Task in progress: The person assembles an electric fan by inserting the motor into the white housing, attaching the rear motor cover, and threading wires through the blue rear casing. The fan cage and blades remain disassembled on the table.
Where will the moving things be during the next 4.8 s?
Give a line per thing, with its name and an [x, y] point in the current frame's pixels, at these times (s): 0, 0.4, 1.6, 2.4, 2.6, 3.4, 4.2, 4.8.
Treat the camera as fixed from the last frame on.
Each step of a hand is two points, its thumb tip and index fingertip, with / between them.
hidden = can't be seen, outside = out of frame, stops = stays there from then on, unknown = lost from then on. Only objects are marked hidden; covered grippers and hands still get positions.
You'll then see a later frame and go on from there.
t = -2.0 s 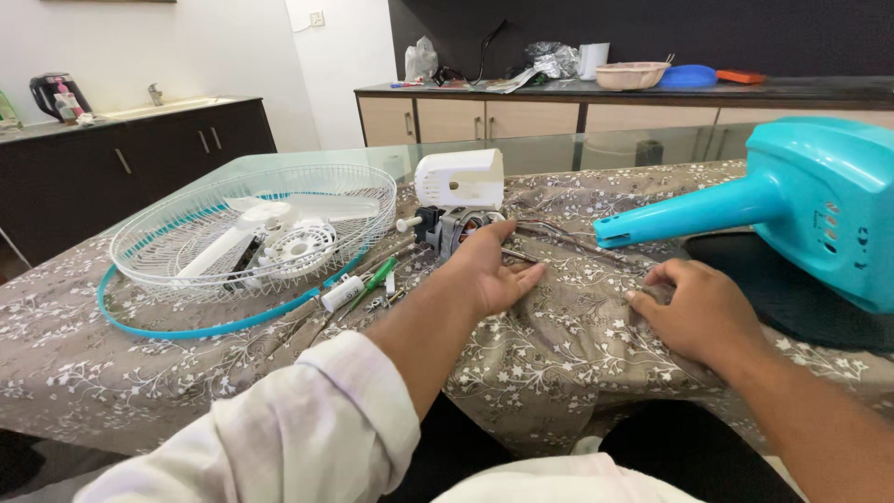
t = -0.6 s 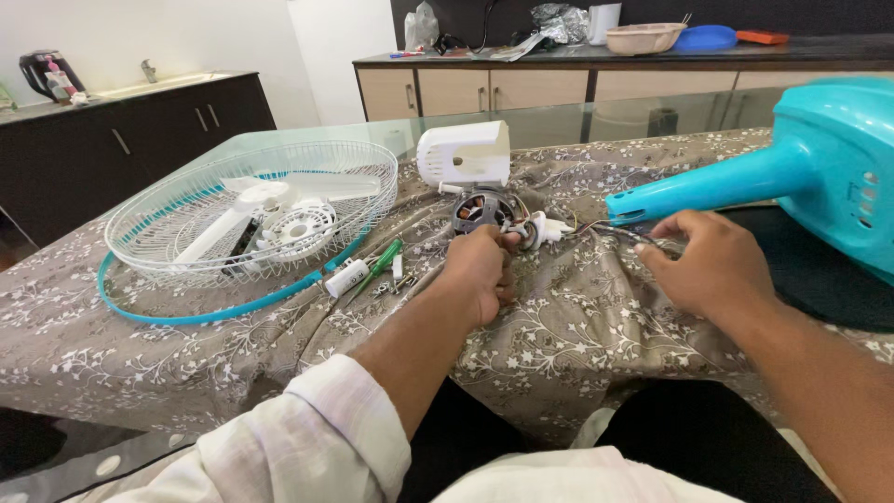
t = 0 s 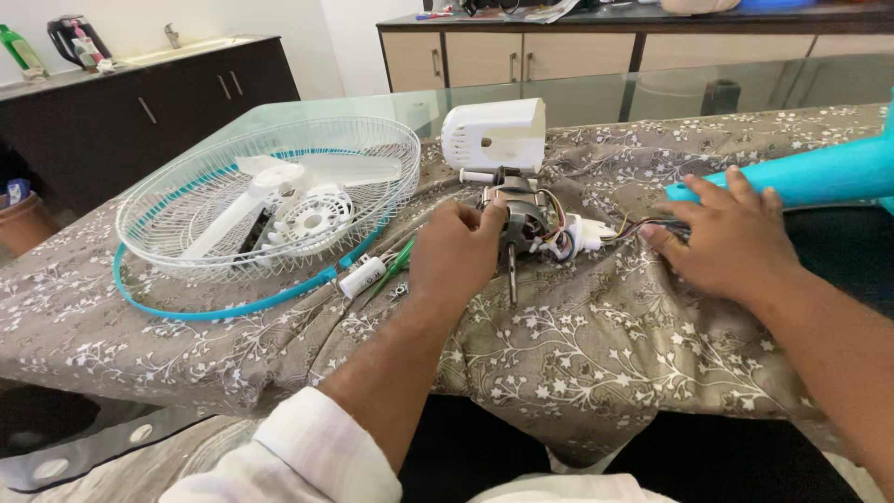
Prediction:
grey metal fan motor with bracket and wires: [517, 214] [493, 204] [491, 207] [491, 201] [496, 188] [630, 165] stops
white plastic motor housing: [493, 136] [493, 136] [493, 136] [493, 136] [493, 136] [493, 136] [493, 136] [455, 143]
turquoise fan base with neck: [830, 170] [821, 161] [778, 161] [838, 133] stops
left hand: [501, 206]/[476, 226] [504, 194]/[453, 194] [517, 215]/[456, 185] [519, 224]/[465, 188] [525, 206]/[465, 175] [657, 202]/[606, 130] [520, 141]/[500, 150] [522, 138]/[496, 115]
right hand: [644, 235]/[659, 202] [695, 205]/[722, 189] [744, 186]/[756, 175] [574, 227]/[584, 235] [581, 214]/[588, 226] [676, 154]/[618, 164] [682, 160]/[627, 174] [677, 158]/[621, 168]

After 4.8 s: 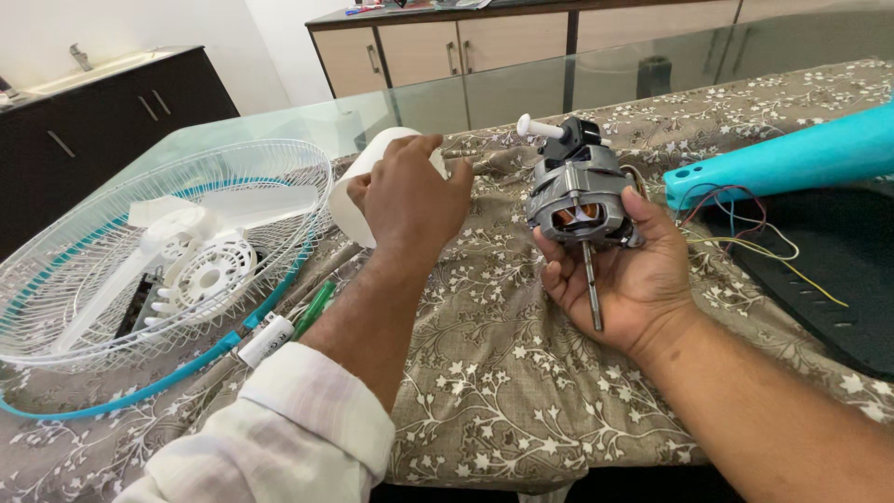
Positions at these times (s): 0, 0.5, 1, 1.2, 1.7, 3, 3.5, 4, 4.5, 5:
grey metal fan motor with bracket and wires: [578, 191] [576, 191] [577, 193] [579, 192] [570, 198] [536, 238] [527, 239] [539, 237] [547, 242] [549, 248]
white plastic motor housing: [383, 182] [425, 186] [436, 191] [435, 192] [425, 148] [477, 179] [479, 180] [487, 181] [504, 190] [507, 195]
left hand: [459, 169]/[429, 143] [416, 170]/[385, 169] [428, 161]/[404, 192] [423, 159]/[419, 187] [453, 151]/[350, 190] [471, 202]/[489, 189] [463, 186]/[482, 185] [469, 186]/[396, 181] [491, 192]/[414, 179] [503, 200]/[418, 178]
right hand: [629, 187]/[570, 198] [628, 189]/[572, 201] [629, 190]/[573, 200] [632, 192]/[574, 199] [619, 192]/[564, 203] [561, 222]/[529, 237] [551, 204]/[537, 257] [570, 216]/[552, 251] [561, 222]/[550, 254] [563, 222]/[558, 260]

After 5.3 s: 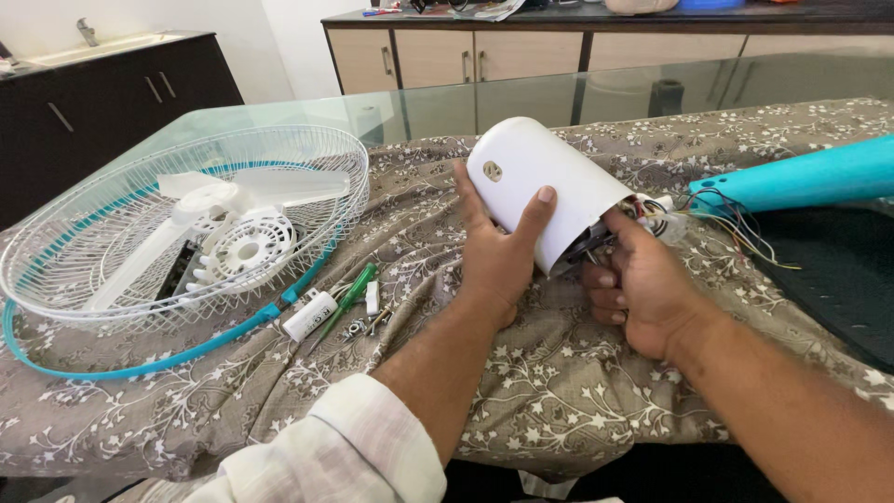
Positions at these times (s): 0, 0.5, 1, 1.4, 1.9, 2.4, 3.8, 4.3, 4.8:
grey metal fan motor with bracket and wires: [587, 243] [592, 239] [584, 243] [590, 240] [594, 242] [569, 221] [550, 232] [548, 238] [545, 251]
white plastic motor housing: [543, 187] [544, 182] [541, 189] [547, 187] [565, 190] [559, 176] [542, 195] [534, 206] [535, 215]
left hand: [550, 193]/[451, 167] [550, 194]/[453, 162] [561, 196]/[456, 175] [560, 200]/[459, 167] [566, 204]/[478, 171] [527, 181]/[517, 172] [500, 202]/[487, 181] [586, 338]/[519, 197] [568, 333]/[510, 207]
right hand: [609, 209]/[587, 248] [612, 212]/[592, 248] [603, 212]/[593, 254] [622, 208]/[594, 248] [629, 205]/[596, 252] [578, 207]/[569, 232] [657, 230]/[654, 241] [645, 241]/[675, 226] [675, 219]/[685, 221]

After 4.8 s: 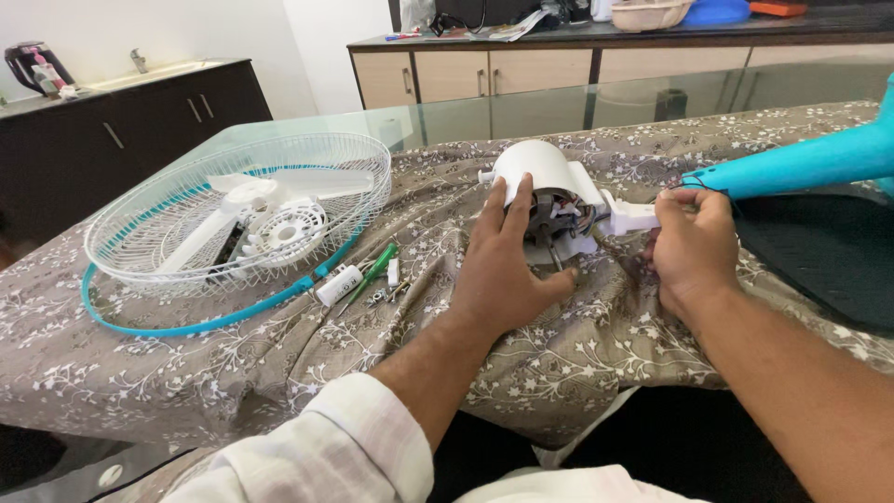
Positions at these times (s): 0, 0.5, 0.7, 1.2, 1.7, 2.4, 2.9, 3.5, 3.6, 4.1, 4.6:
grey metal fan motor with bracket and wires: [550, 218] [549, 221] [548, 222] [542, 222] [545, 218] [548, 221] [540, 225] [534, 225] [534, 226] [539, 229] [542, 231]
white plastic motor housing: [541, 182] [538, 187] [536, 188] [531, 189] [538, 187] [541, 188] [531, 192] [525, 191] [525, 192] [534, 194] [533, 196]
left hand: [568, 279]/[521, 175] [565, 282]/[514, 175] [566, 279]/[514, 177] [576, 277]/[514, 178] [519, 244]/[472, 195] [510, 247]/[484, 200] [512, 239]/[476, 190] [502, 238]/[495, 195] [501, 237]/[494, 197] [502, 241]/[511, 193] [507, 248]/[504, 196]
right hand: [661, 192]/[670, 195] [615, 209]/[655, 204] [603, 224]/[650, 210] [609, 216]/[661, 198] [556, 228]/[555, 260] [568, 234]/[560, 264] [545, 240]/[558, 274] [607, 230]/[662, 201] [597, 248]/[673, 201] [620, 222]/[658, 194] [617, 238]/[659, 225]

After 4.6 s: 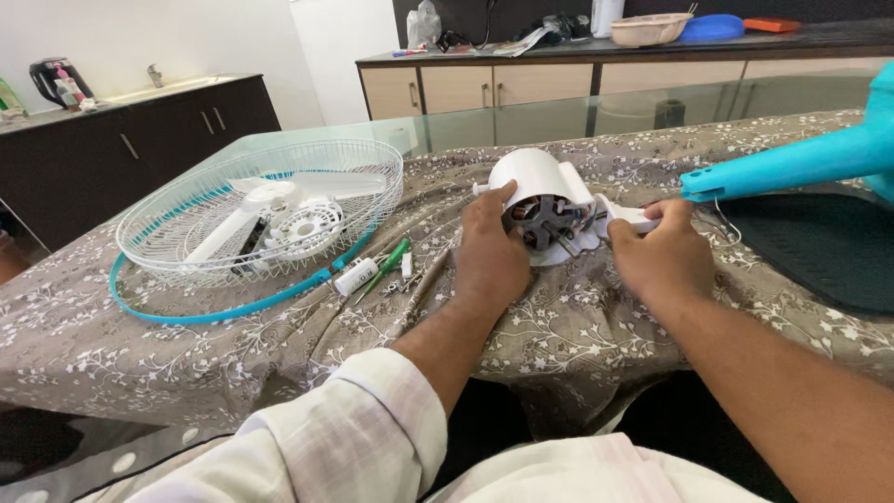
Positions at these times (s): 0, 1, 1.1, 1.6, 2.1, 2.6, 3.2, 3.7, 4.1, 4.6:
left hand: [512, 237]/[509, 187] [381, 258]/[374, 246] [364, 266]/[357, 256] [391, 292]/[373, 281] [377, 289]/[375, 278] [378, 295]/[380, 276] [405, 291]/[401, 276] [390, 283]/[389, 263] [327, 245]/[317, 235] [333, 214]/[306, 224]
right hand: [617, 227]/[657, 216] [649, 217]/[666, 220] [659, 200]/[678, 203] [435, 282]/[419, 250] [439, 300]/[433, 288] [439, 304]/[437, 292] stops

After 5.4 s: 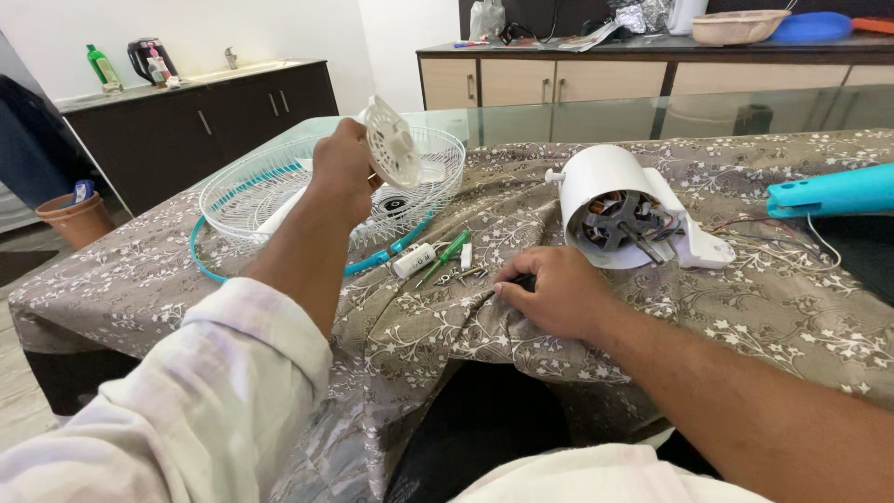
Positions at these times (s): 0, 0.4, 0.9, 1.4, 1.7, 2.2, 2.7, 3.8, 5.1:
grey metal fan motor with bracket and wires: [619, 221] [619, 221] [619, 221] [619, 221] [617, 209] [603, 207] [592, 211] hidden hidden
white plastic motor housing: [610, 186] [610, 186] [610, 186] [610, 186] [611, 182] [604, 185] [599, 186] [596, 168] [600, 181]
round white slotted motor cover: [390, 142] [464, 160] [619, 275] [654, 275] [645, 272] [646, 261] [636, 245] [615, 221] [627, 231]
left hand: [359, 125]/[378, 134] [408, 162]/[434, 156] [582, 214]/[595, 228] [579, 236]/[539, 185] [595, 241]/[570, 166] [572, 237]/[551, 184] [571, 235]/[563, 225] [567, 222]/[557, 186] [611, 255]/[565, 192]
right hand: [504, 292]/[502, 284] [517, 242]/[524, 215] [670, 263]/[652, 255] [707, 280]/[689, 261] [695, 276]/[675, 262] [694, 256]/[678, 239] [681, 235]/[673, 215] [649, 198]/[682, 177] [646, 206]/[658, 189]

